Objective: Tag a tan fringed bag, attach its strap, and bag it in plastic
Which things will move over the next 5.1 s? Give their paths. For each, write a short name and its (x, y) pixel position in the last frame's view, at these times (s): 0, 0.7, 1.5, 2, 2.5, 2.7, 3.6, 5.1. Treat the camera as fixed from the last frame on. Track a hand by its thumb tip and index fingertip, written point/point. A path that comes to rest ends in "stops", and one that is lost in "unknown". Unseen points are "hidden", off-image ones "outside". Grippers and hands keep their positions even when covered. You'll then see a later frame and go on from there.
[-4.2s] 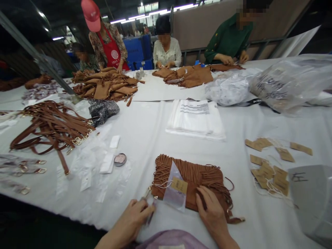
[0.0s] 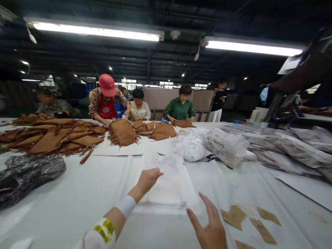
clear printed plastic bag: (163, 181) (161, 186) (158, 248) outside outside outside outside outside
left hand: (162, 172)/(158, 176) (129, 182)/(128, 180) unknown
right hand: (183, 200)/(195, 185) (197, 204)/(200, 205) outside outside outside outside outside outside

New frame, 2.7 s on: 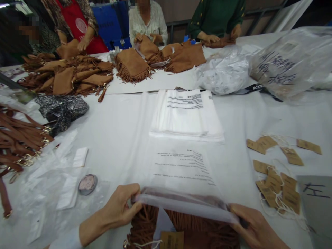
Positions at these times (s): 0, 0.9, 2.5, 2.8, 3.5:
tan fringed bag: (184, 225) (178, 248) (181, 224) (179, 222) (178, 188)
clear printed plastic bag: (183, 180) (179, 228) (181, 224) (180, 222) (177, 196)
plastic-wrapped strap: hidden hidden hidden outside (154, 227)
right hand: (226, 216)/(237, 225) outside outside outside outside/(168, 233)

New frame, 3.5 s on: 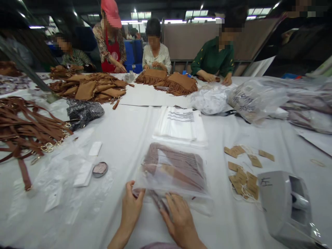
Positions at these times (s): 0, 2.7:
tan fringed bag: (174, 169) (171, 180)
clear printed plastic bag: (173, 176) (176, 195)
left hand: (142, 187)/(136, 182) (162, 198)/(167, 187)
right hand: (165, 210)/(166, 197) outside/(239, 241)

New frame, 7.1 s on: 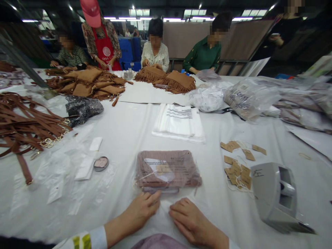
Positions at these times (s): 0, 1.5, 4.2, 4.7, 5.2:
tan fringed bag: (168, 170) (167, 187) stops
clear printed plastic bag: (168, 181) (166, 192) (163, 190) stops
piece of clear tape: hidden hidden hidden (317, 246) (279, 236)
left hand: (153, 209)/(161, 203) (126, 204)/(131, 204) unknown
right hand: (175, 216)/(167, 210) (200, 214)/(196, 216) (325, 230)/(308, 231) outside (279, 237)/(269, 236)

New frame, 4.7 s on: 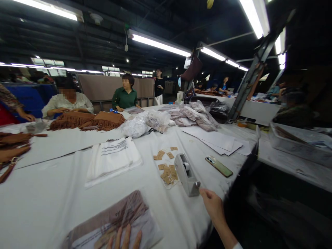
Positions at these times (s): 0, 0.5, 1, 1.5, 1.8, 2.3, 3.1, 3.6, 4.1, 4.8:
piece of clear tape: (198, 186) (187, 196) (129, 214) (119, 215) (122, 206) (122, 220) hidden hidden hidden hidden
piece of clear tape: hidden hidden hidden hidden hidden hidden hidden (197, 181) (196, 195) outside
right hand: (201, 188)/(200, 192) (186, 197)/(186, 201) (136, 219)/(139, 223) (127, 223)/(123, 213) (123, 202)/(126, 198) (123, 218)/(124, 220) (200, 174)/(199, 178) (200, 182)/(200, 183) (196, 194)/(197, 198) outside

